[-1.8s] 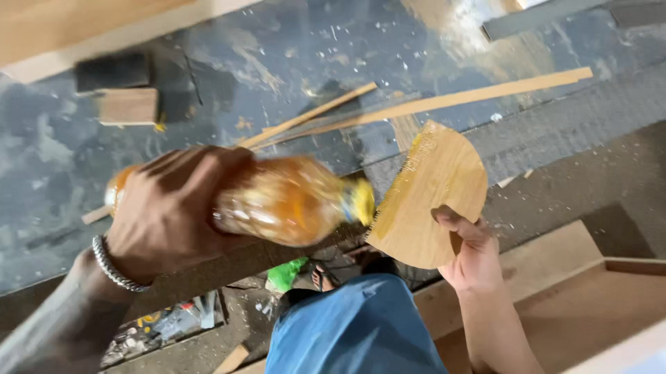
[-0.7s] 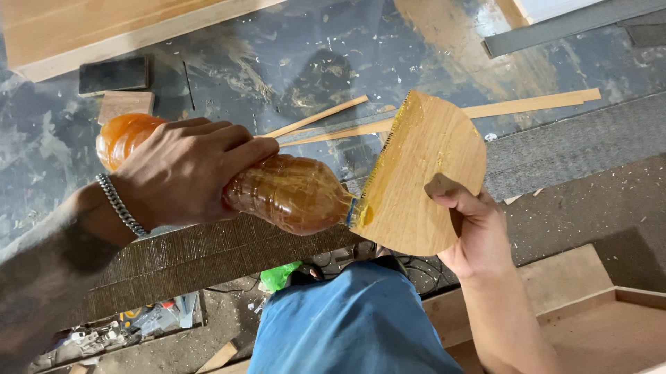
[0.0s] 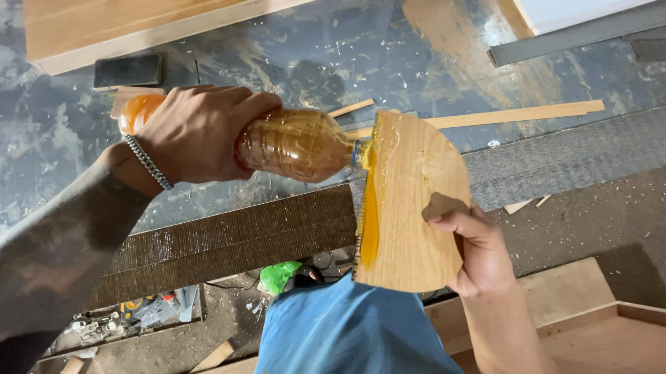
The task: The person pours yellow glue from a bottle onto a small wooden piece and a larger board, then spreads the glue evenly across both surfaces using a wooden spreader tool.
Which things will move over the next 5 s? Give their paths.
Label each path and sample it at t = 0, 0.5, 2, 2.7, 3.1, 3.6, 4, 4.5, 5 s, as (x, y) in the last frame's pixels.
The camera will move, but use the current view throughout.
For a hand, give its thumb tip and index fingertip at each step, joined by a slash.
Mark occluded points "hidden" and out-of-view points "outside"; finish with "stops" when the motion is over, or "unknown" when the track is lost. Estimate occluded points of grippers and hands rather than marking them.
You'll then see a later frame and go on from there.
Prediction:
plastic bottle of yellow glue: (246, 137) (262, 128) (281, 130) stops
toothed wooden glue spreader: (412, 203) (411, 218) (394, 206) (387, 199) (386, 199) (389, 200) (384, 200) (383, 211) (399, 252)
left hand: (256, 163)/(276, 105) (272, 159)/(281, 99) (305, 165)/(259, 131) (320, 261)/(316, 259) (317, 258)/(315, 258) (313, 253)/(314, 255) (314, 252)/(312, 255) (309, 250)/(304, 256) (306, 246)/(304, 252)
right hand: (435, 221)/(421, 192) (434, 232)/(417, 200) (423, 226)/(400, 203) (402, 211)/(379, 193) (399, 210)/(375, 194) (407, 210)/(379, 194) (399, 211)/(373, 196) (409, 219)/(376, 211) (432, 255)/(393, 249)

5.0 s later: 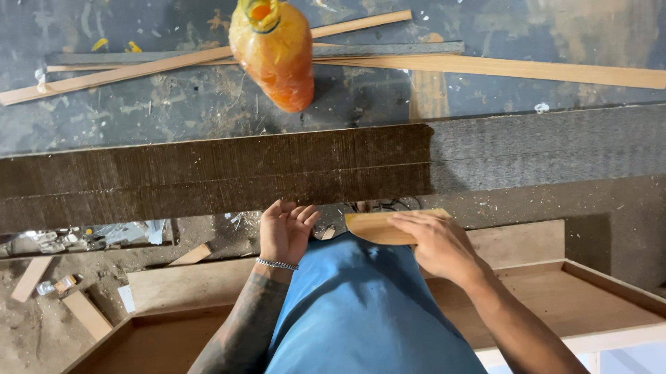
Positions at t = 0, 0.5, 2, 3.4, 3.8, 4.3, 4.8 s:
toothed wooden glue spreader: (396, 226) (469, 168) (458, 148) (539, 184) (529, 148) (525, 140) (532, 148)
left hand: (294, 203)/(291, 208) (373, 215)/(376, 218) (388, 203)/(387, 202) (428, 209)/(425, 206) (464, 199)/(464, 199) (462, 196)/(457, 198) (456, 195)/(455, 195)
right hand: (433, 239)/(391, 221) (488, 186)/(462, 158) (475, 167)/(450, 142) (559, 201)/(536, 174) (544, 168)/(528, 139) (541, 158)/(522, 133) (554, 169)/(527, 141)

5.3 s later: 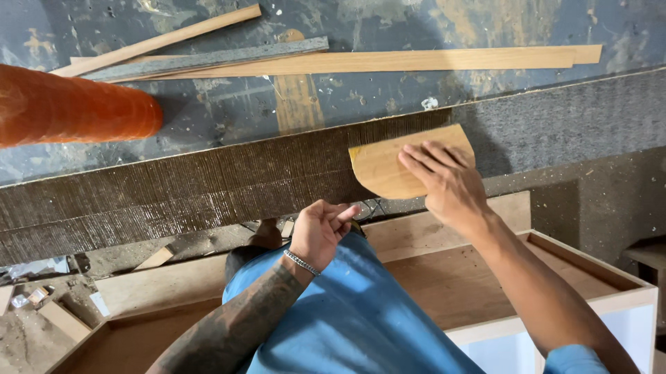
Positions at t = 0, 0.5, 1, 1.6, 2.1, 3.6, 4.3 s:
toothed wooden glue spreader: (411, 162) (421, 210) (434, 202) (421, 188) (432, 180) (441, 162) (446, 190)
left hand: (337, 209)/(347, 204) (330, 204)/(337, 203) (333, 213)/(339, 217) (322, 208)/(338, 207) (322, 206)/(334, 205) (321, 209)/(330, 208) (319, 205)/(326, 209)
right hand: (435, 176)/(399, 155) (454, 222)/(415, 206) (455, 217)/(432, 197) (440, 208)/(416, 183) (455, 199)/(423, 173) (469, 181)/(434, 157) (477, 202)/(438, 186)

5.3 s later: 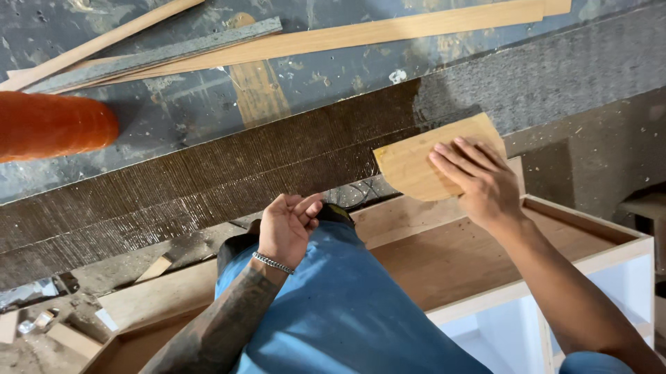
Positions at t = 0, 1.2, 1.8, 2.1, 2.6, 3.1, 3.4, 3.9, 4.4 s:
plastic bottle of yellow glue: (45, 126) (45, 126) (39, 145) (120, 187) (395, 206) (346, 194) (330, 179) (324, 124) (277, 67)
toothed wooden glue spreader: (440, 157) (505, 240) (596, 279) (564, 166) (607, 114) (598, 105) (586, 122) (542, 154) (519, 179)
left hand: (298, 198)/(306, 199) (112, 178)/outside (56, 116)/outside (146, 241)/(157, 184) (385, 236)/(448, 153) (340, 229)/(414, 143) (345, 197)/(397, 119) (362, 158)/(382, 42) (289, 117)/outside
right hand: (466, 175)/(432, 155) (486, 279)/(493, 261) (576, 309)/(594, 287) (578, 198)/(588, 201) (631, 139)/(641, 108) (614, 135)/(629, 98) (606, 149)/(611, 120) (579, 175)/(566, 129) (553, 198)/(543, 143)

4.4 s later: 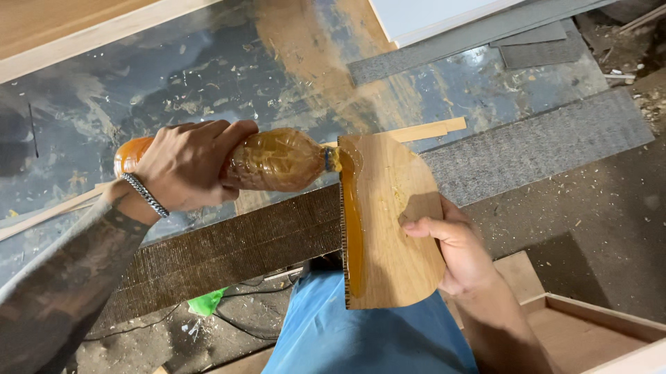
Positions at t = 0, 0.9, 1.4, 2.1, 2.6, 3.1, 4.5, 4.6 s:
plastic bottle of yellow glue: (229, 160) (295, 92) (272, 72) (285, 97) stops
toothed wooden glue spreader: (390, 221) (388, 238) (558, 220) (404, 200) (395, 191) (393, 190) (390, 207) (394, 220)
left hand: (236, 187)/(252, 126) (313, 129)/(277, 87) (308, 96)/(256, 69) (322, 269)/(320, 268) (311, 252)/(313, 258) (309, 249)/(311, 257) (297, 246)/(305, 259) (294, 244)/(305, 259)
right hand: (408, 230)/(406, 198) (413, 256)/(405, 241) (570, 255)/(542, 227) (421, 209)/(397, 195) (408, 200)/(386, 186) (405, 202)/(384, 186) (418, 212)/(381, 205) (424, 225)/(386, 219)

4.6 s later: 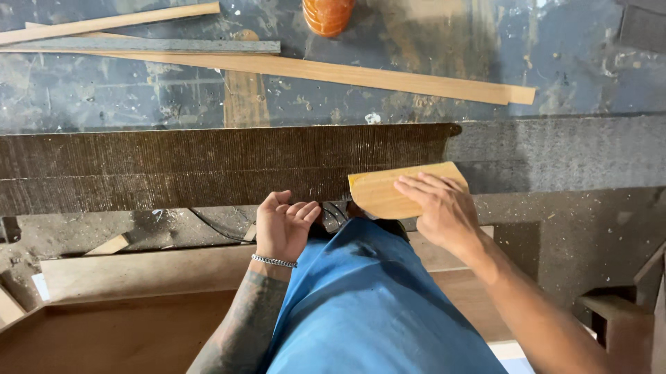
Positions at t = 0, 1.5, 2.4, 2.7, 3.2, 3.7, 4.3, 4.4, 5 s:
toothed wooden glue spreader: (406, 189) (455, 212) (475, 149) (475, 152) (478, 154) (474, 188) (569, 193) (565, 175) (540, 148)
left hand: (290, 190)/(295, 202) (306, 218)/(300, 215) (381, 210)/(404, 131) (375, 204)/(401, 136) (378, 203)/(401, 138) (378, 205)/(397, 142) (406, 213)/(442, 137) (436, 204)/(468, 130) (455, 201)/(482, 139)
right hand: (437, 206)/(397, 185) (484, 245)/(463, 218) (487, 171)/(473, 142) (487, 177)/(471, 147) (495, 171)/(471, 144) (499, 205)/(464, 185) (577, 217)/(561, 183) (568, 199)/(564, 164) (549, 169)/(537, 143)

